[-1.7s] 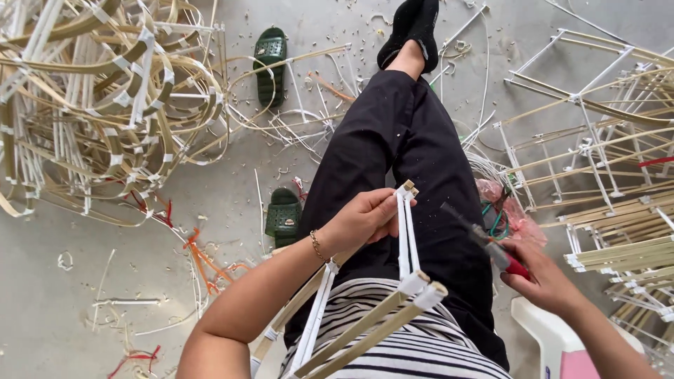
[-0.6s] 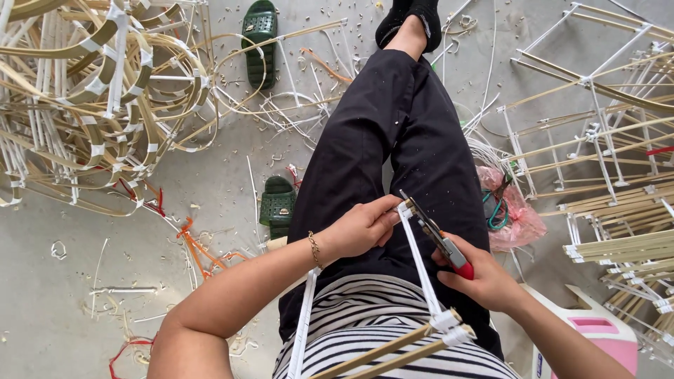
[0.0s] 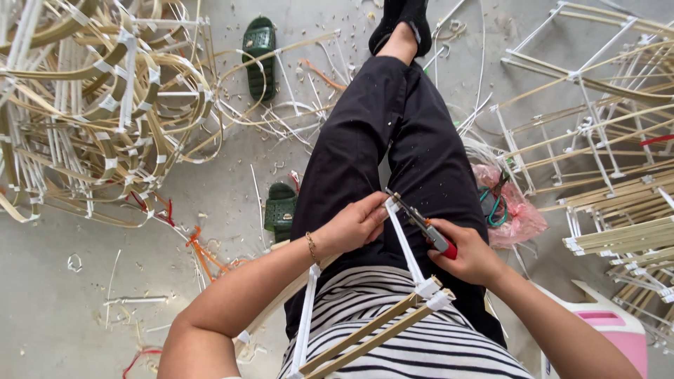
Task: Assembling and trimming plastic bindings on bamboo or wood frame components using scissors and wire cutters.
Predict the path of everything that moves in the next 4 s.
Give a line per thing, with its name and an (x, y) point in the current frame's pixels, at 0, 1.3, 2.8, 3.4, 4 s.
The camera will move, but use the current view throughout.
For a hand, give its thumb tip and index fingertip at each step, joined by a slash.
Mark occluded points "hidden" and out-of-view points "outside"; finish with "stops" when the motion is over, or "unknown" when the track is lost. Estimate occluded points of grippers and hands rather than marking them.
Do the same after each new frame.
U-shaped bamboo frame with white bindings: (358, 293) (351, 226) (356, 286) (360, 289) (353, 290)
red-handled cutters: (425, 227) (470, 209) (453, 228) (450, 218) (451, 221)
left hand: (388, 211)/(394, 213) (336, 129)/(339, 116) (400, 196)/(395, 206) (400, 195)/(394, 223) (397, 199)/(398, 225)
right hand: (430, 253)/(424, 223) (455, 236)/(444, 212) (451, 269)/(443, 238) (453, 261)/(449, 199) (462, 264)/(444, 205)

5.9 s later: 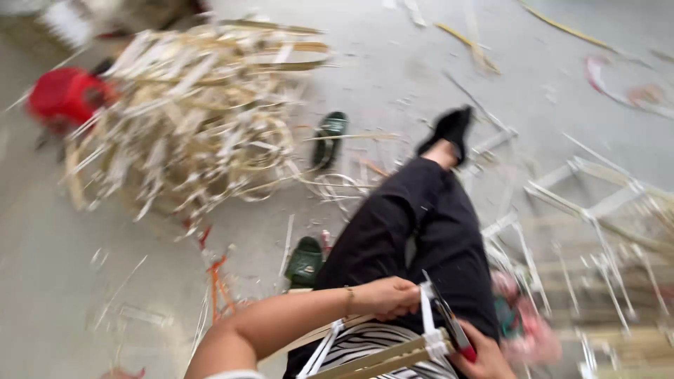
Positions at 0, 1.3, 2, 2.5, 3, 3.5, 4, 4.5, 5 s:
U-shaped bamboo frame with white bindings: (377, 342) (459, 269) (452, 230) (457, 256) (485, 239) (496, 208) (482, 175) (477, 222) (512, 210)
dark gray cloth with red trim: hidden (505, 320) (517, 273) (458, 233) (496, 218) (434, 246) (463, 256) (462, 242) (465, 222)
left hand: (422, 288)/(413, 307) (436, 240)/(434, 227) (421, 246)/(429, 247) (417, 271)/(428, 271) (423, 270)/(434, 267) (420, 264)/(428, 258) (394, 213)/(392, 192) (428, 272)/(438, 259) (427, 273)/(441, 263)

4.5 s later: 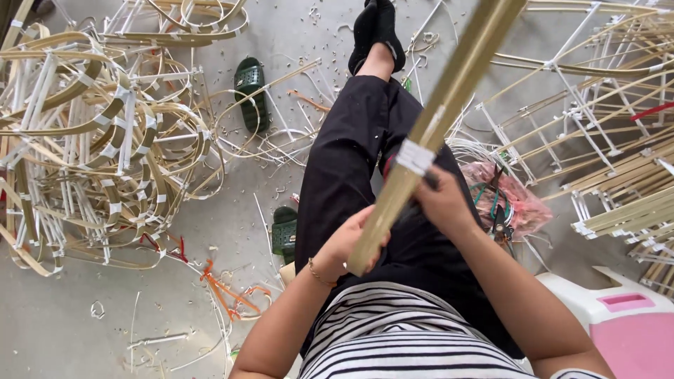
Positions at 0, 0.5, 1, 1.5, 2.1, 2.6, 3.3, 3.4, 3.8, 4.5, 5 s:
U-shaped bamboo frame with white bindings: (419, 153) (453, 125) (447, 186) (405, 210) (184, 166) hidden hidden hidden hidden hidden hidden
dark gray cloth with red trim: (413, 177) (410, 152) (431, 158) (401, 155) (479, 186) (481, 195) (490, 219) stops
U-shaped bamboo frame with white bindings: hidden hidden hidden hidden hidden hidden (587, 156) (573, 154) (461, 146) (381, 191) (380, 195)
left hand: (383, 230)/(391, 208) (382, 233)/(395, 212) (361, 252)/(372, 238) (371, 220)/(378, 235) (184, 193)/(191, 191) (348, 167)/(332, 137) (369, 176)/(361, 160) (369, 174)/(360, 158) (452, 171)/(484, 144) (385, 192)/(374, 180) (380, 186)/(372, 183)
right hand: (413, 180)/(408, 176) (405, 153)/(413, 142) (423, 140)/(422, 138) (411, 146)/(418, 128) (486, 173)/(491, 172) (470, 216)/(475, 199) (544, 144)/(545, 149) (536, 147)/(530, 150) (478, 162)/(460, 159) (414, 201)/(403, 180) (394, 193)/(395, 185)

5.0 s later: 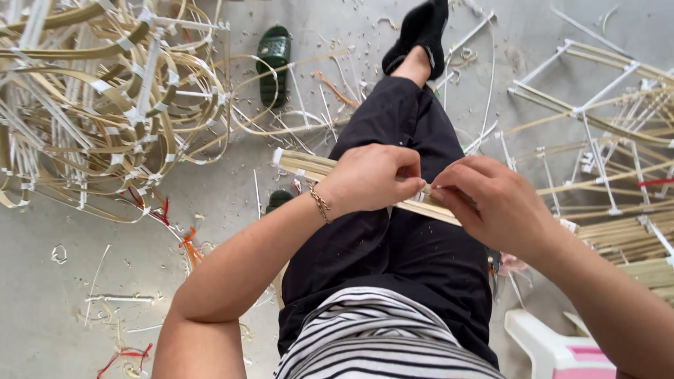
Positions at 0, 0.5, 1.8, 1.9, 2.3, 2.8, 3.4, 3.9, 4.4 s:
U-shaped bamboo frame with white bindings: (419, 195) (419, 192) (420, 190) (421, 189) (419, 190) (392, 190) (372, 226) (370, 222) (400, 210)
left hand: (420, 186)/(410, 181) (425, 176)/(430, 166) (426, 178)/(423, 160) (424, 180)/(420, 159) (430, 177)/(423, 161) (361, 111)/(363, 122) (385, 193)/(398, 191) (383, 194)/(395, 206) (403, 188)/(394, 184)
right hand: (437, 196)/(440, 188) (443, 160)/(443, 159) (436, 150)/(436, 153) (436, 149)/(435, 152) (435, 142)/(432, 150) (645, 161)/(629, 137) (407, 195)/(399, 191) (410, 195)/(410, 189) unknown

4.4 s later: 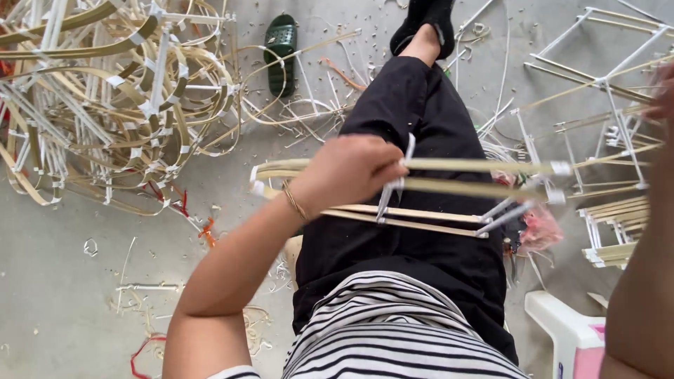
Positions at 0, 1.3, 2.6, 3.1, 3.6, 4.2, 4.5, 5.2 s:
U-shaped bamboo frame with white bindings: (400, 192) (430, 184) (433, 178) (430, 177) (429, 181) (426, 180) stops
left hand: (403, 170)/(394, 166) (431, 193)/(430, 180) (435, 185)/(431, 168) (432, 185)/(427, 168) (430, 191)/(423, 176) (430, 185)/(419, 173) (430, 183)/(419, 171) (429, 181)/(422, 166)

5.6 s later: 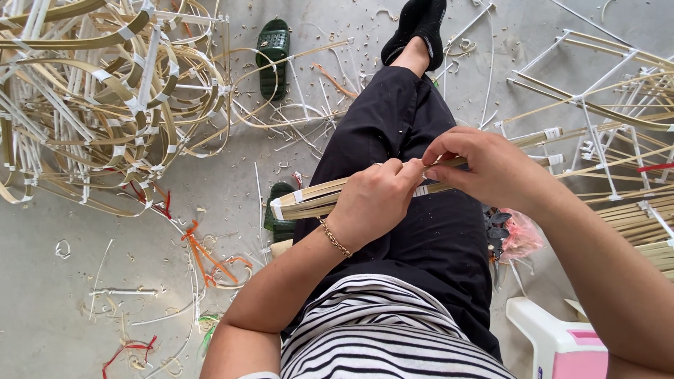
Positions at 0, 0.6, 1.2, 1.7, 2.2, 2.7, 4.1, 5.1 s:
U-shaped bamboo frame with white bindings: (419, 177) (421, 156) (416, 147) (419, 150) (417, 152) (390, 188) (401, 191) (407, 147)
left hand: (418, 180)/(414, 172) (416, 143)/(412, 138) (413, 128)/(411, 125) (414, 137)/(413, 133) (427, 128)/(416, 122) (417, 154)/(412, 142) (410, 193)/(403, 122) (366, 105)/(381, 83)
right hand: (430, 175)/(429, 164) (437, 148)/(441, 143) (421, 140)/(429, 135) (428, 134)/(433, 132) (432, 126)/(434, 122) (467, 121)/(464, 102) (429, 170)/(419, 161) (503, 188)/(508, 163)

